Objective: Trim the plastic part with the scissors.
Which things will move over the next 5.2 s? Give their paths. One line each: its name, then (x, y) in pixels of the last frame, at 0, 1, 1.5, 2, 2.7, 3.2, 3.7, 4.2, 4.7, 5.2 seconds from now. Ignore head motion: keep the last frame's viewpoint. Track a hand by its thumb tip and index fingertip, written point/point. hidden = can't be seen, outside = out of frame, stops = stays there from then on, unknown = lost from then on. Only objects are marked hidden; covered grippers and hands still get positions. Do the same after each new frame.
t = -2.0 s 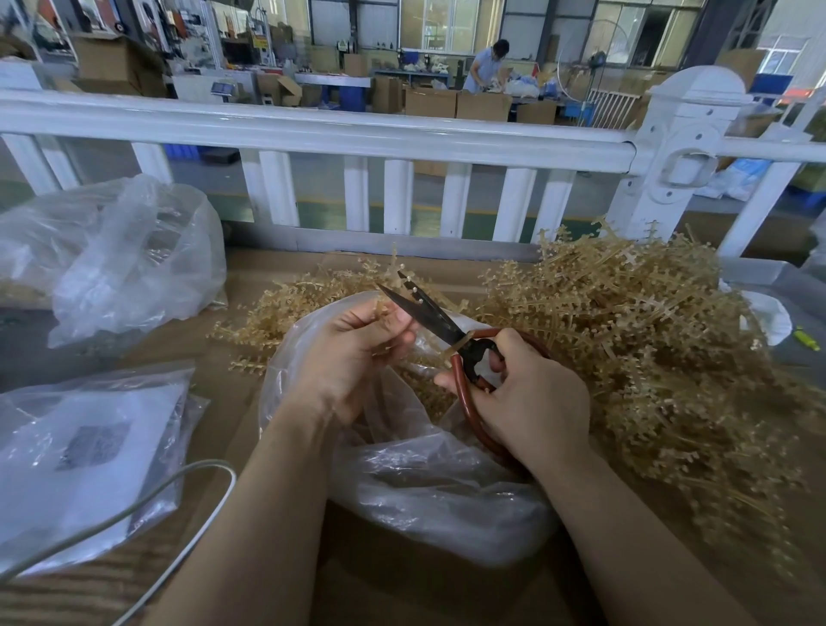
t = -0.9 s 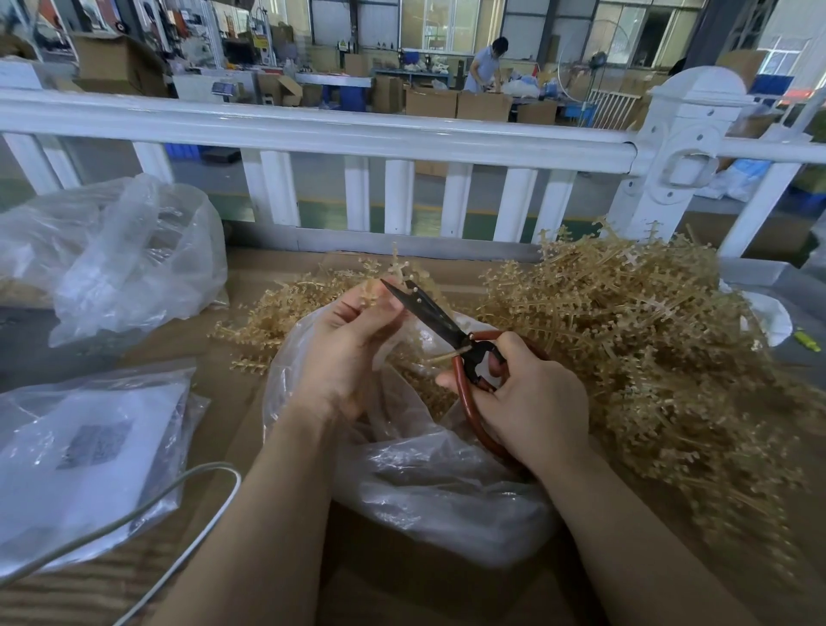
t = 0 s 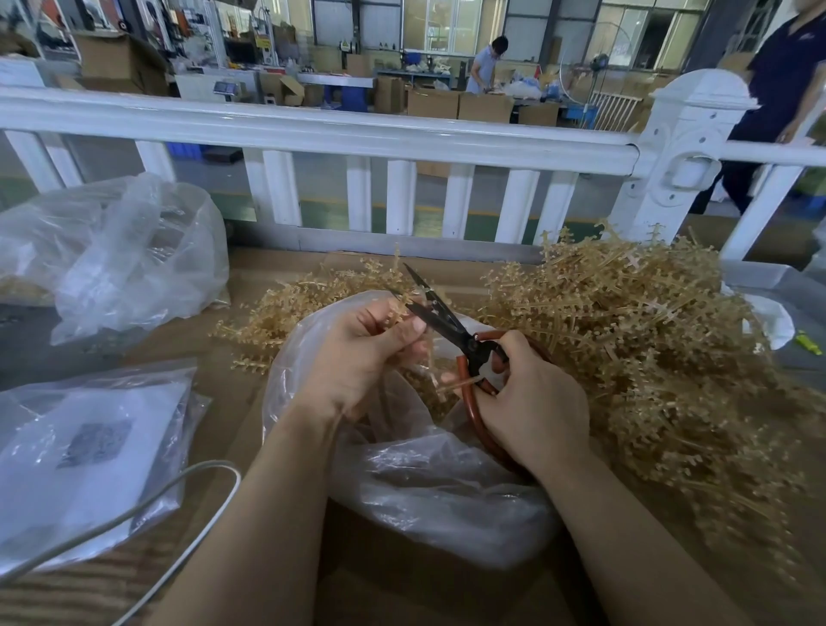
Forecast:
left hand: (421, 328)/(424, 323) (425, 335)/(431, 329) (428, 333)/(430, 325) (426, 333)/(423, 327) (428, 336)/(430, 325) (417, 319)/(424, 313) (421, 316)/(415, 325) (423, 320)/(430, 319) (436, 323)/(442, 317) (428, 322)/(431, 319)
right hand: (459, 361)/(493, 365) (454, 375)/(486, 368) (460, 374)/(492, 374) (458, 371)/(491, 371) (449, 373)/(493, 372) (445, 383)/(479, 367) stops

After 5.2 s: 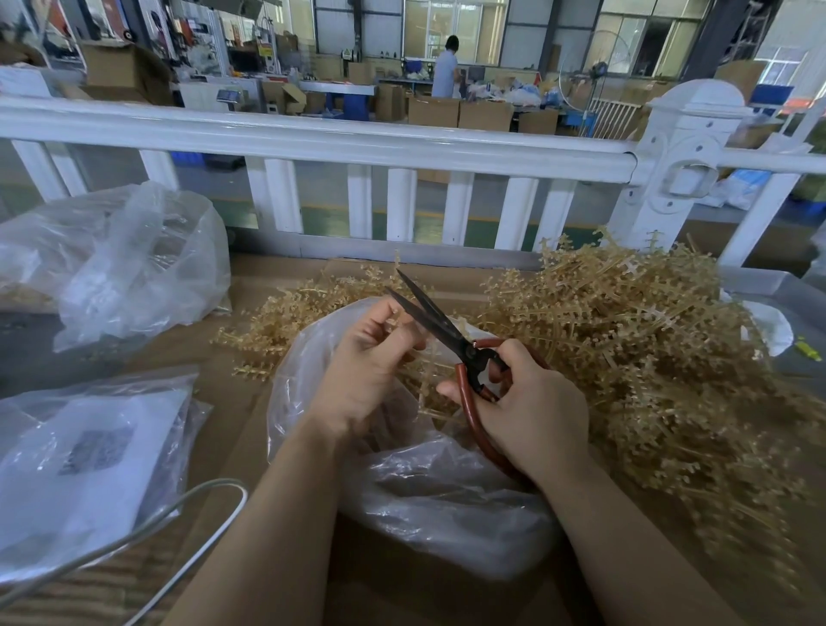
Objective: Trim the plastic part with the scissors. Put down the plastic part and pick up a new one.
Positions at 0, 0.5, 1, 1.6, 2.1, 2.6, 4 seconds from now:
red-handled scissors: (470, 355) (478, 352) (479, 349) (483, 349) stops
golden plastic sprig: (416, 343) (408, 343) (399, 337) (405, 326) (368, 288) (384, 292) hidden
left hand: (428, 328)/(431, 326) (393, 308)/(396, 313) (377, 302)/(385, 300) (363, 293)/(395, 299) (326, 288)/(365, 274) (365, 276)/(387, 283) (340, 334)/(335, 324)
right hand: (443, 385)/(485, 371) (453, 374)/(492, 369) (451, 374)/(491, 361) (455, 369)/(490, 361) stops

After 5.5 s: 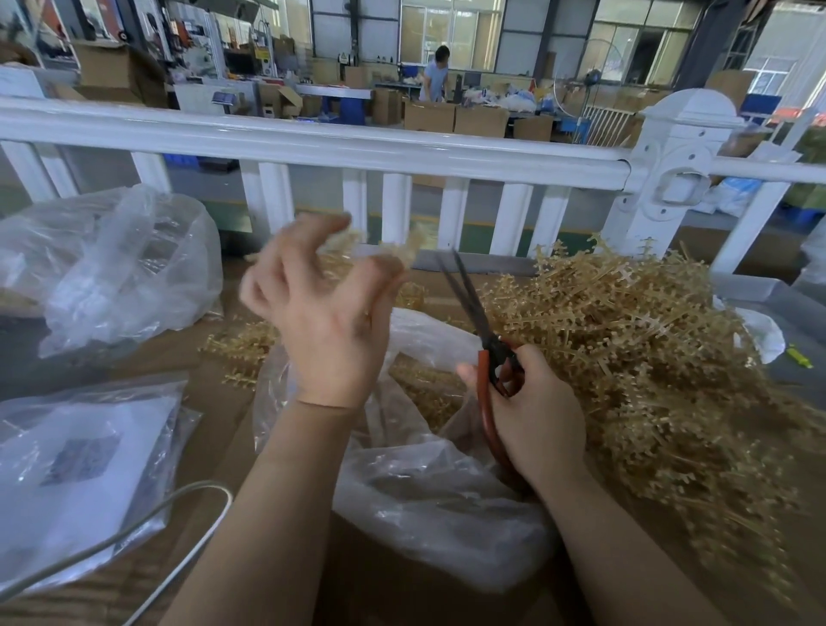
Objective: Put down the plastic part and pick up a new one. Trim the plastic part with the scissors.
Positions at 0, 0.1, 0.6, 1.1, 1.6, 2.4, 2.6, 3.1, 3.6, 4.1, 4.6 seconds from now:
red-handled scissors: (493, 348) (509, 342) (541, 336) (558, 336) (551, 336) (538, 336) (533, 337) (493, 349) (499, 345) (549, 336) (525, 330)
golden plastic sprig: (374, 256) (410, 281) (461, 349) (455, 331) (418, 318) (434, 350) (425, 355) (418, 346) (439, 373) (470, 346) (467, 369)
left hand: (398, 247)/(380, 259) (429, 279)/(417, 293) (480, 360)/(463, 364) (479, 369)/(409, 285) (421, 318)/(378, 329) (427, 327)/(404, 330) (423, 324)/(409, 328) (385, 293)/(398, 312) (336, 276)/(349, 290) (487, 375)/(453, 299) (444, 341)/(467, 343)
right hand: (461, 368)/(491, 376) (479, 355)/(497, 374) (487, 352)/(489, 352) (504, 353)/(513, 346) (506, 347)/(500, 348) (488, 361)/(493, 333) (485, 363)/(492, 330) (443, 386)/(462, 364) (456, 371)/(468, 366) (486, 355)/(515, 359) (486, 333)/(465, 356)

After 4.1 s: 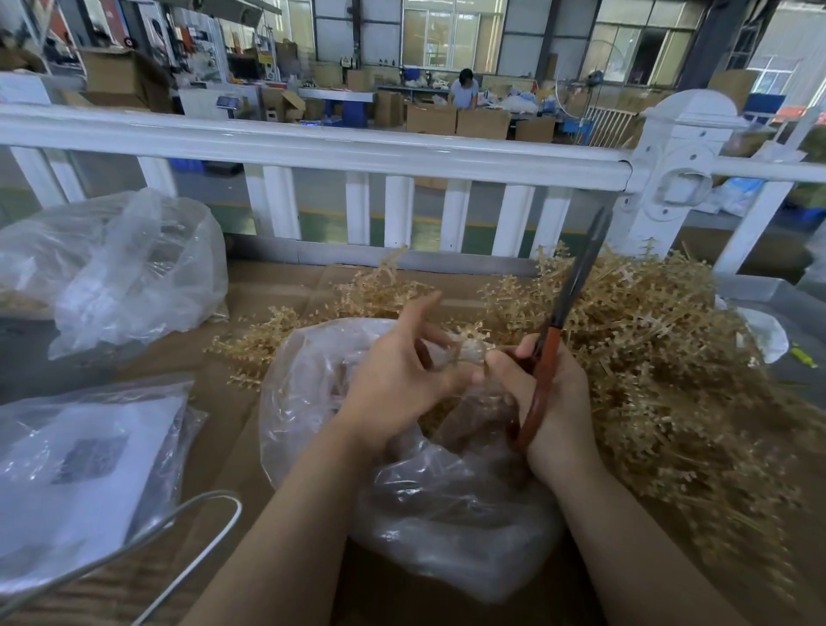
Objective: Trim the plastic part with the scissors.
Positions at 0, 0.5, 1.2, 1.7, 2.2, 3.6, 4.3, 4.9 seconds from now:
red-handled scissors: (550, 336) (525, 329) (542, 327) (539, 334) (519, 330) (524, 332) (486, 351) (465, 370)
golden plastic sprig: (471, 346) (468, 368) (471, 383) (477, 397) (454, 362) (435, 362) (407, 345) (404, 347)
left hand: (488, 375)/(454, 299) (445, 340)/(468, 342) (465, 371)/(463, 375) (483, 392)/(472, 386) (442, 369)/(447, 360) (451, 372)/(452, 375) (437, 349)/(437, 348) (419, 353)/(421, 343)
right hand: (487, 355)/(516, 359) (487, 333)/(466, 355) (471, 370)/(493, 355) (467, 385)/(491, 364) (466, 379)/(493, 366) (466, 374)/(492, 364) (445, 387)/(476, 362) (434, 406)/(471, 372)

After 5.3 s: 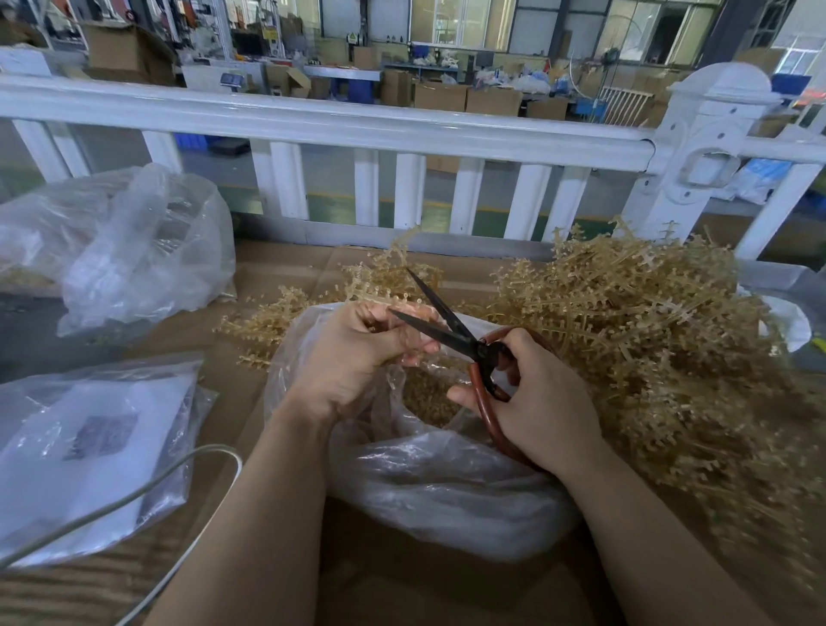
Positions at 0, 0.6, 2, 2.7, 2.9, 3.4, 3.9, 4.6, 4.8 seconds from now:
left hand: (432, 334)/(437, 322) (429, 332)/(434, 328) (430, 342)/(439, 335) (418, 333)/(431, 327) (421, 340)/(433, 329) (423, 344)/(436, 334) (423, 343)/(431, 332) (426, 353)/(431, 351) (433, 357)/(434, 347)

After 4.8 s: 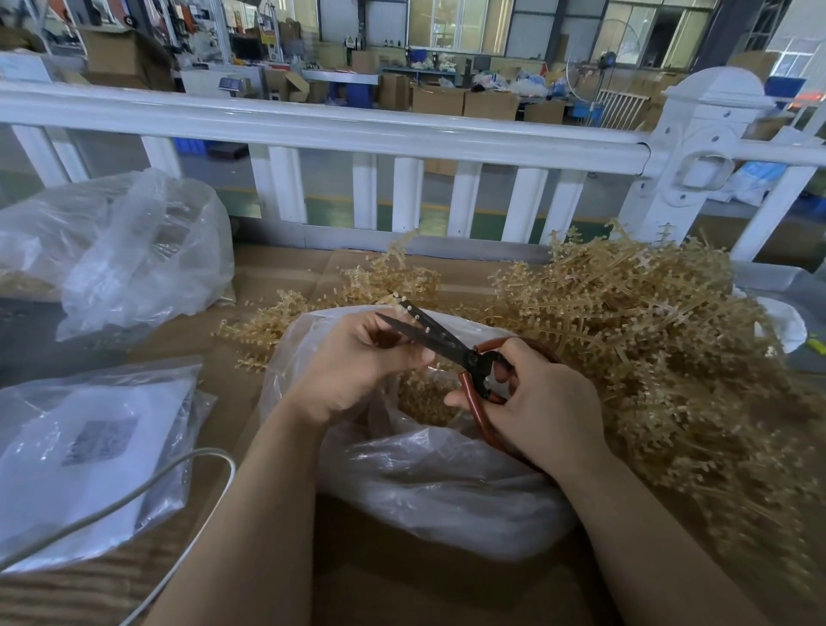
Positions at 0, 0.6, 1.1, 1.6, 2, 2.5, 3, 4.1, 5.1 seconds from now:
golden plastic sprig: (418, 339) (413, 344) (413, 346) (424, 355) (424, 353) (427, 357) (429, 358) (427, 359) (431, 352)
left hand: (431, 359)/(432, 349) (397, 325)/(403, 335) (404, 328)/(407, 331) (422, 353)/(428, 340) (428, 343)/(433, 334) (427, 355)/(431, 344) (423, 340)/(435, 328) (422, 342)/(433, 338) (427, 332)/(432, 330)

